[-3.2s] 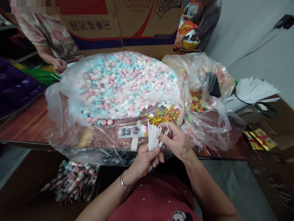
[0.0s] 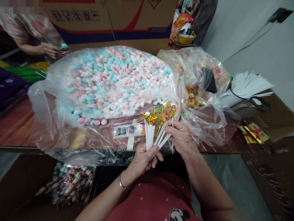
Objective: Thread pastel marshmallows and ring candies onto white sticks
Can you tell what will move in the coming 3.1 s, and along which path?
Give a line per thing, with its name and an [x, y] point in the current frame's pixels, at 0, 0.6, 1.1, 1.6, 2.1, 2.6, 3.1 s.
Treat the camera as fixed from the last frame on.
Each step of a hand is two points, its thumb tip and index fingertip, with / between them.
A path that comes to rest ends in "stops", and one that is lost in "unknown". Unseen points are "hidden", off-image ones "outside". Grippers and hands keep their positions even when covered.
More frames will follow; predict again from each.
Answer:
small bunch of white sticks: [173, 136] [199, 106] [165, 133] [166, 135] stops
left hand: [158, 146]/[159, 155] [156, 148]/[159, 152] [156, 146]/[159, 152] [155, 144]/[157, 154] [154, 143]/[157, 153] [154, 144]/[157, 150] [153, 144]/[157, 149]
right hand: [164, 127]/[164, 128] [193, 97]/[195, 101] [153, 133]/[154, 136] [154, 131]/[153, 133] [157, 130]/[157, 131] [160, 128]/[156, 128] [156, 128]/[157, 130]

